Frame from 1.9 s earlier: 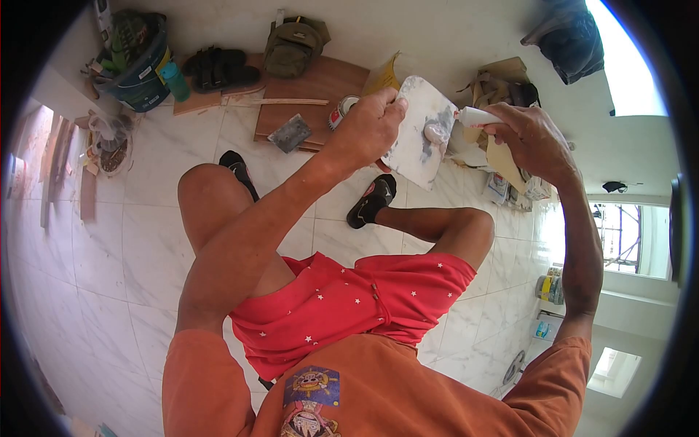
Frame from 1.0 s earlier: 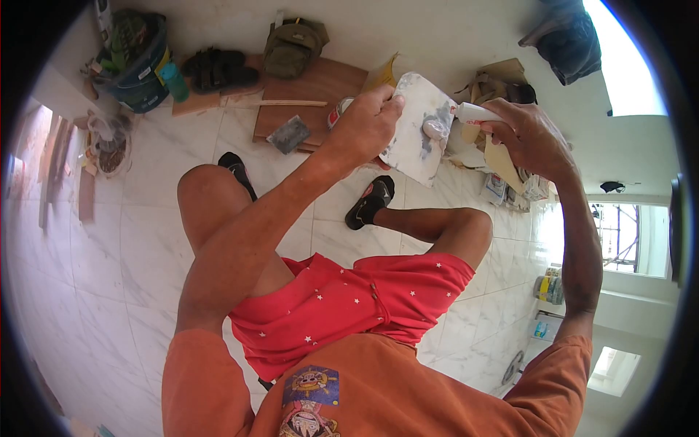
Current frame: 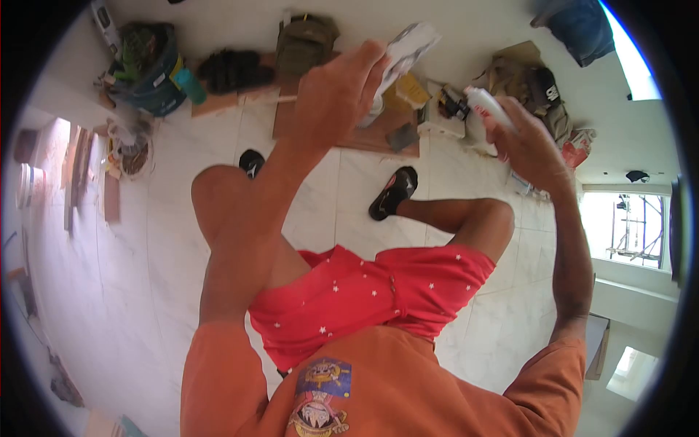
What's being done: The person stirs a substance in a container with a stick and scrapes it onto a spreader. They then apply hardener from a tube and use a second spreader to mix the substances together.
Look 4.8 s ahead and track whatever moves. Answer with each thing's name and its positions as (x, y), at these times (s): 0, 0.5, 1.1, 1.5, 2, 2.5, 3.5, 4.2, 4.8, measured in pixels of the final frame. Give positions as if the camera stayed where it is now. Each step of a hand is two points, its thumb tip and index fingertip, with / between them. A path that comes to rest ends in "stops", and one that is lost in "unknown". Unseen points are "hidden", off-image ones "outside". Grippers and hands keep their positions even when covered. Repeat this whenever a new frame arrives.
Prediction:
white spreader with a blob of putty: (402, 57) (388, 54) (369, 61) (370, 71) (342, 138) (336, 154) (360, 148) (368, 149) (366, 151)
white hardener tube with red print: (490, 111) (490, 118) (459, 158) (562, 138) (474, 115) (443, 133) (446, 120) (460, 123) (468, 125)
left hand: (387, 65)/(383, 51) (373, 58)/(368, 49) (348, 47)/(345, 49) (351, 58)/(345, 64) (323, 127)/(323, 132) (318, 144)/(320, 146) (341, 136)/(348, 138) (348, 134)/(354, 141) (345, 136)/(352, 143)
right hand: (489, 124)/(487, 110) (489, 129)/(490, 104) (471, 173)/(451, 155) (573, 149)/(560, 139) (504, 107)/(482, 114) (464, 106)/(451, 125) (463, 100)/(454, 117) (467, 103)/(464, 123) (468, 105)/(465, 124)

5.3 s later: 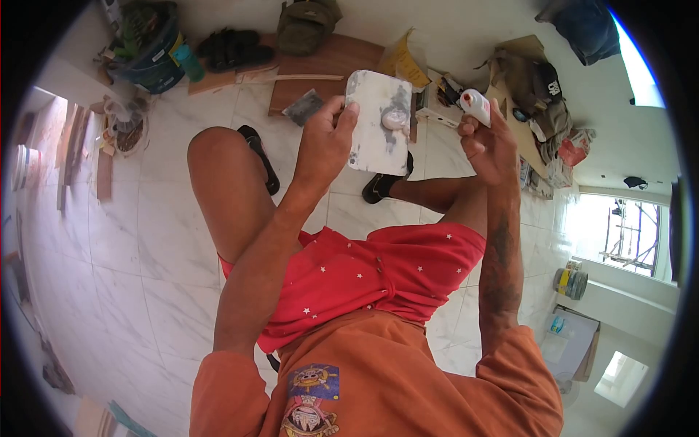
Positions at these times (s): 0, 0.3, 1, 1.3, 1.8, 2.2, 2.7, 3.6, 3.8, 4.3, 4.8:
white hardener tube with red print: (477, 107) (485, 112) (455, 97) (449, 94) (452, 104) (452, 151) (456, 119) (439, 95) stops
right hand: (495, 100)/(472, 101) (508, 114)/(482, 109) (471, 96)/(471, 96) (463, 91)/(465, 93) (470, 98)/(457, 98) (463, 164)/(446, 157) (464, 129)/(458, 127) (450, 101)/(450, 100) (448, 104)/(447, 101) (444, 102)/(443, 98) (440, 101)/(440, 95)

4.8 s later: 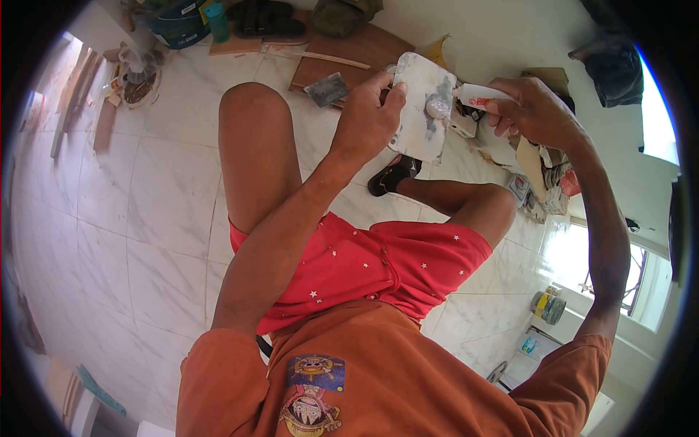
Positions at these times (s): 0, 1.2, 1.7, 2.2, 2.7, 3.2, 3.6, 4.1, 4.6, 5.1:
white spreader with a blob of putty: (422, 107) (436, 102) (428, 93) (423, 98) stops
white hardener tube with red print: (485, 98) (486, 106) (476, 95) (472, 85) stops
left hand: (403, 88)/(404, 96) (400, 81)/(394, 74) (394, 65)/(385, 58) (398, 75)/(397, 80) (400, 77)/(403, 82) (398, 78)/(398, 86) (402, 79)/(401, 88) (402, 79)/(402, 84) stops
right hand: (489, 105)/(486, 100) (491, 117)/(490, 101) (481, 105)/(483, 91) (483, 91)/(486, 78) (480, 91)/(482, 81) (485, 92)/(478, 82) (482, 93)/(486, 86) (480, 93)/(484, 85) (485, 90)/(481, 80) (485, 87)/(486, 81)

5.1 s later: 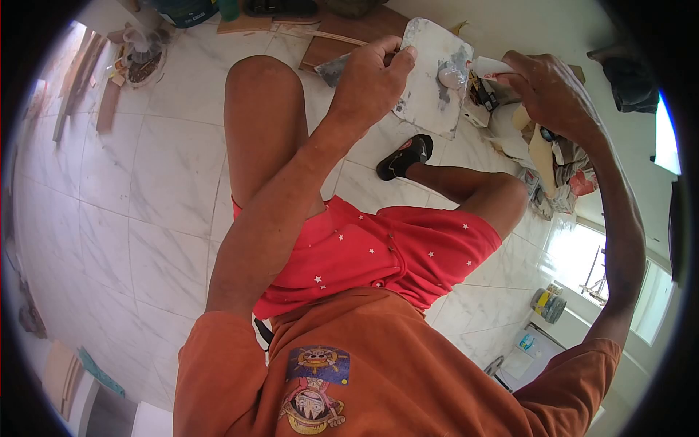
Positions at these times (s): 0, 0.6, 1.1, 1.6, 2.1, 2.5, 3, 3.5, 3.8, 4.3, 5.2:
white spreader with a blob of putty: (434, 76) (439, 76) (422, 67) (343, 63) (338, 66) (334, 59) (341, 61) (327, 59) stops
white hardener tube with red print: (495, 70) (518, 112) (508, 128) (480, 116) (460, 110) (452, 107) (455, 104) (458, 98) (473, 87) (472, 85) (466, 83)
left hand: (414, 53)/(417, 60) (416, 52)/(415, 65) (397, 46)/(403, 53) (326, 57)/(331, 62) (329, 59)/(328, 62) (321, 53)/(322, 55) (333, 53)/(333, 55) (310, 39)/(293, 44) (433, 60)/(424, 75) (470, 107)/(464, 103) (458, 98)/(453, 95)
right hand: (507, 72)/(507, 67) (522, 131)/(510, 100) (508, 143)/(498, 112) (479, 135)/(471, 121) (461, 125)/(456, 127) (457, 121)/(450, 123) (464, 120)/(453, 120) (465, 115)/(455, 119) (476, 104)/(460, 101) (471, 106)/(456, 100) (461, 104)/(452, 110)

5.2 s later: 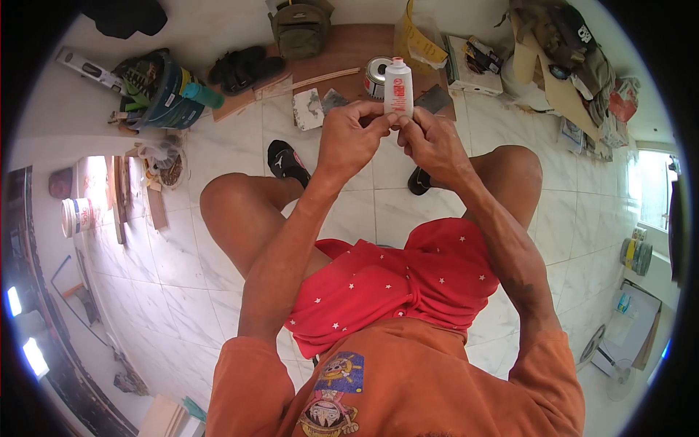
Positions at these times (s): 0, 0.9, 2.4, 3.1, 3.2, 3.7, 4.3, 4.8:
white hardener tube with red print: (399, 91) (409, 111) (411, 125) (407, 132) (408, 133) (401, 125) stops
left hand: (395, 116)/(394, 112) (401, 126)/(402, 112) (407, 143)/(401, 130) (399, 143)/(398, 129) (400, 143)/(398, 129) (395, 138)/(397, 120) stops
right hand: (403, 120)/(402, 128) (418, 127)/(417, 120) (417, 138)/(416, 128) (416, 139)/(415, 131) (416, 139)/(415, 131) (411, 143)/(405, 123) (417, 140)/(412, 128) (415, 141)/(412, 129)

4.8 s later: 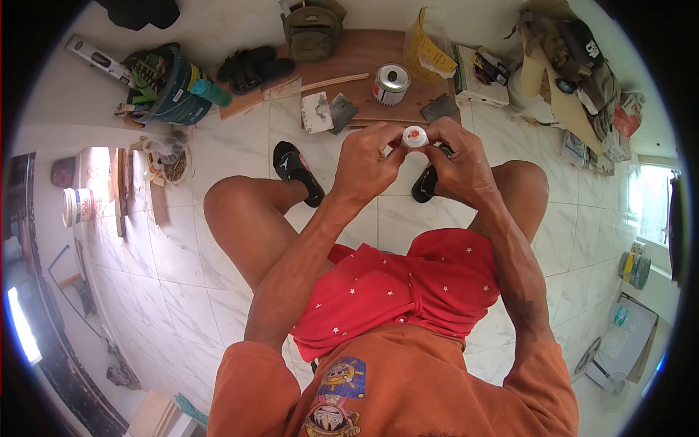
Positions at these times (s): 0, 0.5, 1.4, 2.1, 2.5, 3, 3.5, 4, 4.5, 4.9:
white spreader with a blob of putty: (317, 113) (317, 113) (317, 113) (316, 112) (309, 110) (368, 139) (332, 166) stops
white hardener tube with red print: (414, 138) (413, 135) (408, 149) (416, 139) (424, 137) (485, 115) (487, 103) (484, 98) stops
left hand: (403, 147)/(411, 131) (405, 148)/(411, 132) (405, 165)/(402, 158) (311, 120)/(311, 128) (303, 118)/(304, 119) (366, 155)/(366, 135) (364, 174)/(367, 150) (367, 177)/(370, 150) (370, 176)/(373, 152) (366, 172)/(367, 151)
right hand: (425, 149)/(423, 137) (420, 149)/(417, 134) (411, 158)/(411, 150) (415, 144)/(420, 139) (424, 140)/(423, 130) (500, 128)/(489, 107) (503, 115)/(494, 95) (500, 110)/(490, 91) (503, 106)/(492, 90) (505, 105)/(495, 89)

